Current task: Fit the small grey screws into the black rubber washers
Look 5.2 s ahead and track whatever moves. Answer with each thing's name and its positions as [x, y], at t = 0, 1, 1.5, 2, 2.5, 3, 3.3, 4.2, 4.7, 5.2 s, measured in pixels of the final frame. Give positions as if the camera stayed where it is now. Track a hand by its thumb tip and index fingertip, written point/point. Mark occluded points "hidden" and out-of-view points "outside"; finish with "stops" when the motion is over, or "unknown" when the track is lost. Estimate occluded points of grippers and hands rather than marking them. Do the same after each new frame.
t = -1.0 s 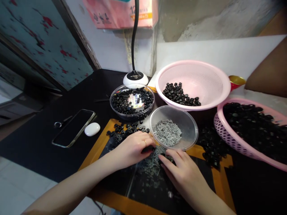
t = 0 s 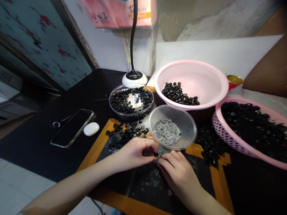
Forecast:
black rubber washer: [156, 155] [159, 164] [161, 166] [161, 158] [159, 153] [164, 166] [164, 170] [165, 171] [165, 171] hidden
black plastic housing: hidden hidden hidden hidden hidden [187, 153] [170, 168] [170, 171] [172, 173] [170, 174]
left hand: [156, 158]/[157, 155] [160, 169]/[161, 163] [162, 172]/[163, 167] [162, 164]/[162, 157] [160, 158]/[160, 152] [163, 173]/[164, 164] [164, 177]/[166, 168] [165, 180]/[166, 169] [164, 183]/[166, 172] [164, 184]/[166, 173]
right hand: [162, 163]/[158, 164] [168, 170]/[164, 170] [169, 169]/[163, 170] [202, 140]/[198, 136] [194, 137]/[193, 137] [188, 161]/[185, 150] [170, 174]/[172, 165] [167, 177]/[168, 168] [171, 178]/[171, 168] [168, 181]/[171, 171]

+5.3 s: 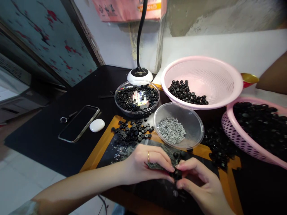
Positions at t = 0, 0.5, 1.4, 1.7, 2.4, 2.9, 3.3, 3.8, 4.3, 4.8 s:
black plastic housing: [178, 174] [176, 172] [174, 165] [174, 165] [174, 166] [174, 170] [172, 174] [202, 149] hidden hidden
left hand: [172, 184]/[174, 174] [172, 180]/[173, 169] [170, 166]/[173, 166] [170, 168]/[175, 169] [176, 174]/[178, 162] [180, 183]/[183, 158] [181, 188]/[189, 164] [160, 148]/[173, 149] stops
right hand: [175, 182]/[178, 172] [177, 176]/[177, 168] [175, 162]/[164, 162] [176, 164]/[167, 164] [176, 163]/[166, 165] [177, 167]/[168, 170] [174, 172]/[164, 167] [198, 153]/[194, 149] [177, 160]/[177, 145] [181, 157]/[179, 150]

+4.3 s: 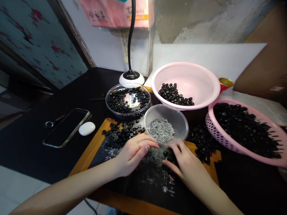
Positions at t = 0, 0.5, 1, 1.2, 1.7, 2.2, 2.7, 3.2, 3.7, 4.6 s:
bunch of black roller assemblies: [172, 158] [171, 155] [206, 149] [204, 75] hidden hidden hidden hidden hidden hidden
black rubber washer: [165, 153] [165, 153] [165, 153] [165, 153] [165, 153] [165, 157] [165, 160] [163, 163] [162, 164] [160, 171]
left hand: [148, 147]/[160, 149] [149, 148]/[160, 150] [149, 146]/[159, 149] [152, 147]/[158, 148] [146, 147]/[146, 145] [151, 182]/[149, 179] [153, 176]/[152, 176] [157, 167]/[159, 167] [156, 163]/[164, 161] [159, 168]/[160, 170]
right hand: [166, 158]/[166, 144] [170, 155]/[168, 149] [191, 141]/[187, 131] [193, 80]/[192, 75] [189, 117]/[189, 121] [165, 157]/[162, 153] [167, 163]/[163, 156] [164, 168]/[161, 161] [163, 168]/[160, 161] [161, 175]/[159, 168]

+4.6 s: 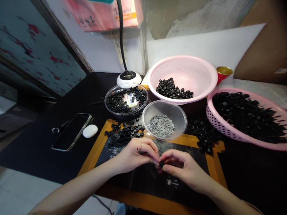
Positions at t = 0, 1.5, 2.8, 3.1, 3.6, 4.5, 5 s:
black rubber washer: [161, 164] [161, 155] [160, 153] [163, 156] hidden hidden hidden
black plastic housing: hidden hidden [171, 152] [168, 157] [165, 157] stops
left hand: [160, 162]/[161, 164] [160, 160]/[163, 152] [160, 160]/[162, 151] [160, 161]/[162, 154] [160, 163]/[163, 158] stops
right hand: [163, 168]/[160, 162] [180, 140]/[178, 139] [174, 156]/[170, 152] [170, 162]/[168, 153] [169, 163]/[167, 155] stops

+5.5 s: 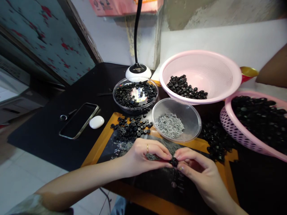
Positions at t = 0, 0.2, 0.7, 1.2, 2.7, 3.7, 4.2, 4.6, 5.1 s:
black plastic housing: [174, 162] [175, 166] [173, 171] [172, 174] hidden [176, 144] hidden hidden hidden
black rubber washer: hidden hidden hidden hidden hidden [165, 150] [168, 161] [168, 160] [168, 162]
left hand: [171, 168]/[172, 164] [169, 168]/[172, 167] [168, 170]/[171, 172] [181, 192]/[192, 160] [152, 133]/[153, 131] [162, 154]/[169, 150] [168, 166]/[175, 160] [168, 166]/[172, 159] [169, 172]/[169, 161]
right hand: [178, 167]/[179, 161] [174, 169]/[170, 160] [172, 174]/[166, 168] [174, 177]/[166, 164] [175, 148]/[169, 140] [177, 160]/[177, 161] [177, 164]/[176, 164] stops

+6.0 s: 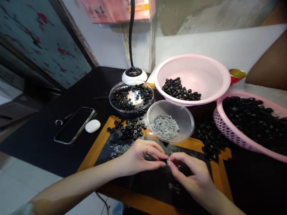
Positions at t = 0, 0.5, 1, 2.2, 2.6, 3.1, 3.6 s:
black rubber washer: [165, 161] [165, 157] [163, 153] [165, 160] hidden hidden hidden
black plastic housing: hidden hidden hidden [174, 159] [169, 162] stops
left hand: [165, 166]/[171, 161] [166, 162]/[169, 155] [164, 159]/[168, 152] [164, 165]/[165, 159] [165, 168]/[166, 162] stops
right hand: [171, 165]/[169, 165] [194, 130]/[194, 126] [186, 142]/[183, 139] [175, 165]/[174, 157] [171, 167]/[168, 159] stops

